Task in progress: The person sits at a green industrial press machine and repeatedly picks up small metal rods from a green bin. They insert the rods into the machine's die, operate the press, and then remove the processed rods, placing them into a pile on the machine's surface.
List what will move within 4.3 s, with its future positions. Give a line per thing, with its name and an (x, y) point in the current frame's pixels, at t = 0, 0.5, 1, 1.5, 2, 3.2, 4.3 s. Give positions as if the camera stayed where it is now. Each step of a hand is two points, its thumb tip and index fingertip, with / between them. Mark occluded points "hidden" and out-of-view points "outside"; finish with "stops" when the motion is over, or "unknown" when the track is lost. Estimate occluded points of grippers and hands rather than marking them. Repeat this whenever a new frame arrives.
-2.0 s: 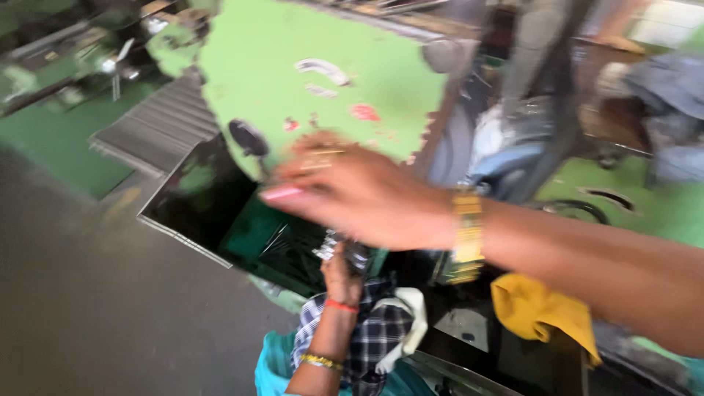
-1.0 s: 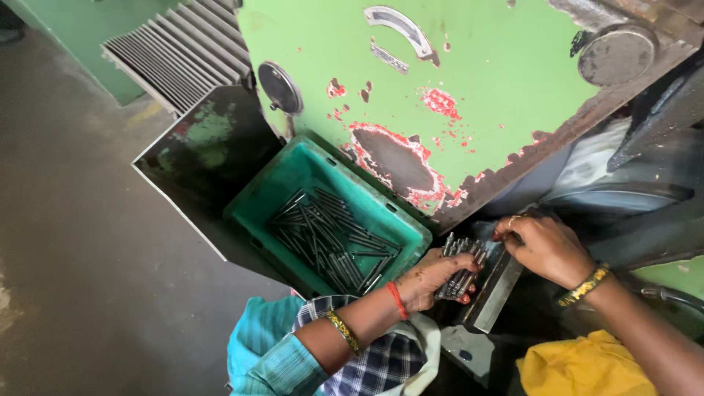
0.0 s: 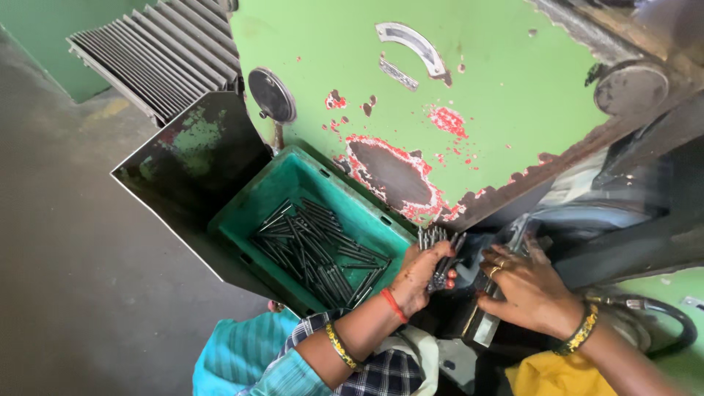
bundle of small metal rods: (439, 255) (457, 274) (463, 281) (468, 281) (454, 279) (456, 288) (440, 277)
left hand: (451, 249)/(452, 253) (474, 271)/(476, 278) (486, 287)/(485, 296) (492, 300)/(480, 292) (469, 275)/(470, 278) (474, 290)/(475, 297) (450, 266)/(456, 270)
right hand: (481, 302)/(482, 261) (495, 287)/(480, 268) (499, 273)/(488, 258) (504, 263)/(489, 257) (482, 327)/(478, 255) (497, 278)/(485, 265) (484, 313)/(489, 287)

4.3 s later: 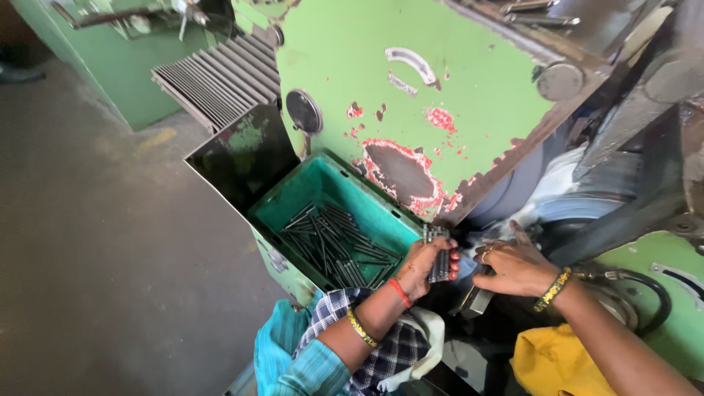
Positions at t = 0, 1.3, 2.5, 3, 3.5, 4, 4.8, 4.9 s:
bundle of small metal rods: (440, 253) hidden (443, 273) (444, 274) (449, 274) stops
left hand: (448, 243)/(454, 247) (447, 230)/(445, 235) (458, 266)/(460, 271) (457, 266)/(458, 271) (469, 275)/(471, 277) (475, 280)/(469, 273) (457, 263)/(462, 266) (458, 265)/(464, 268)
right hand: (478, 282)/(484, 263) (478, 240)/(480, 241) (476, 284)/(473, 247) (481, 273)/(473, 242) (487, 259)/(477, 245) (492, 252)/(478, 238) (479, 281)/(478, 240) (480, 279)/(478, 240)

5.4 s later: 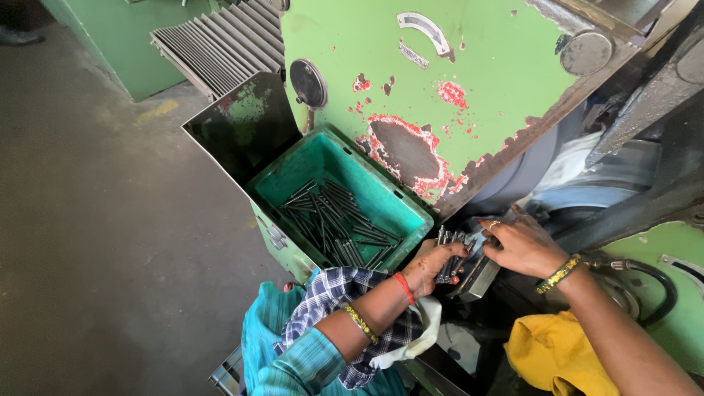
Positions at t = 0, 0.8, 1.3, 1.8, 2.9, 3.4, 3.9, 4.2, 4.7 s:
bundle of small metal rods: (451, 253) (453, 249) (447, 250) (443, 248) (455, 244) (419, 225) (388, 209) (393, 220) (446, 258)
left hand: (466, 251)/(469, 257) (480, 262)/(471, 253) (458, 241)/(462, 239) (450, 237)/(456, 239) (479, 255)/(474, 250) unknown
right hand: (485, 247)/(480, 222) (492, 234)/(480, 218) (470, 272)/(471, 224) (483, 254)/(480, 221) (491, 238)/(482, 214) unknown

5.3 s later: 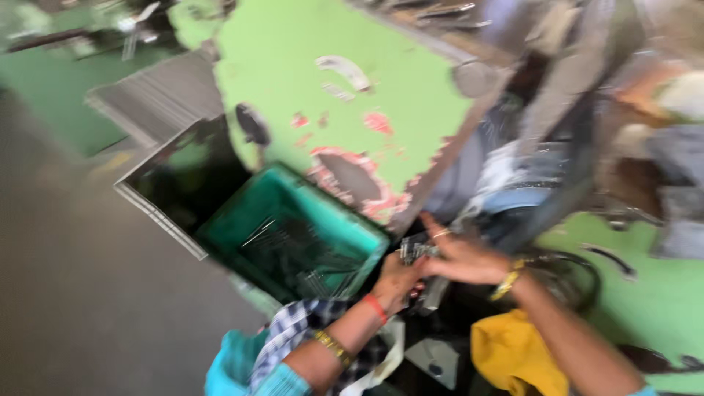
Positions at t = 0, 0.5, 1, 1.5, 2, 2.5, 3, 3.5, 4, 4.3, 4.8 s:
bundle of small metal rods: (416, 257) (339, 248) (339, 253) (354, 248) (350, 242) (395, 262) (417, 252) (349, 239) (344, 240) (375, 248) (406, 262)
left hand: (433, 269)/(429, 265) (345, 239)/(340, 235) (348, 244)/(349, 242) (354, 234)/(357, 230) (356, 238)/(358, 236) (401, 260)/(405, 261) (432, 262)/(425, 259) (352, 226)/(352, 224) (348, 233)/(349, 226) (381, 242)/(387, 240) (429, 271)/(424, 271)
right hand: (425, 269)/(428, 216) (428, 281)/(426, 235) (430, 272)/(428, 248) (440, 262)/(429, 233) (440, 259)/(428, 231) (444, 245)/(430, 234) (421, 280)/(423, 214) (431, 266)/(428, 226) (435, 257)/(429, 227) (436, 254)/(429, 233) (437, 242)/(428, 229)

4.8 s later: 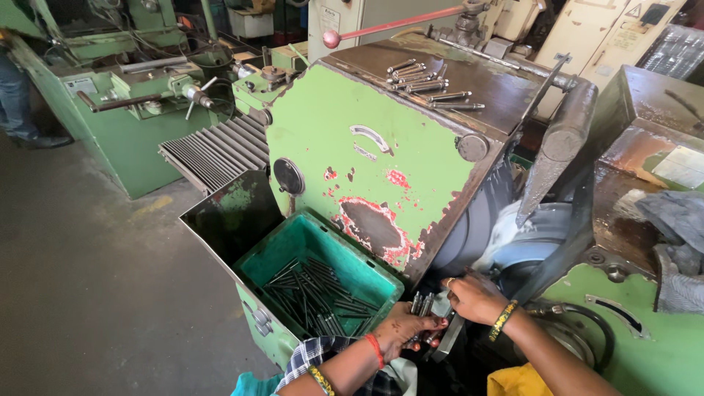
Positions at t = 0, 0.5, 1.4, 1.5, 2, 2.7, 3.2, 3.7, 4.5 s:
bundle of small metal rods: (421, 312) (427, 305) (356, 292) (356, 292) (391, 307) (428, 310) (400, 301) (364, 294) (422, 321)
left hand: (444, 323)/(440, 323) (443, 310)/(441, 308) (360, 290)/(361, 282) (359, 289)/(361, 282) (395, 307)/(402, 302) (446, 321)/(441, 313) (400, 297)/(405, 291) (367, 284)/(371, 286) (434, 333)/(436, 322)
right hand: (453, 295)/(444, 283) (432, 341)/(435, 270) (445, 314)/(443, 280) (445, 313)/(442, 281) (448, 302)/(440, 288) (447, 313)/(446, 264) (449, 324)/(451, 278) (451, 310)/(451, 286) (448, 299)/(437, 283)

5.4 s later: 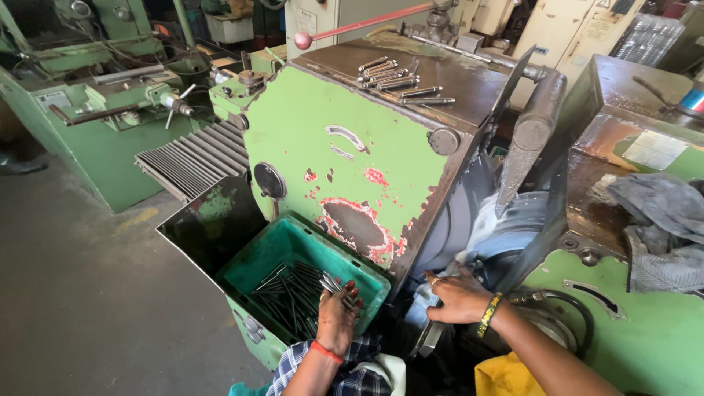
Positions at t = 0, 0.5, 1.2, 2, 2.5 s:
bundle of small metal rods: (339, 291) (378, 298) (408, 316) (374, 299) (399, 323)
left hand: (344, 289)/(340, 279) (378, 298)/(386, 292) (422, 328)/(421, 325) (375, 293)/(384, 290) (407, 325)/(412, 322)
right hand: (432, 313)/(431, 270) (434, 304)/(429, 275) (436, 290)/(429, 279) (427, 319)/(427, 273) (432, 304)/(429, 274)

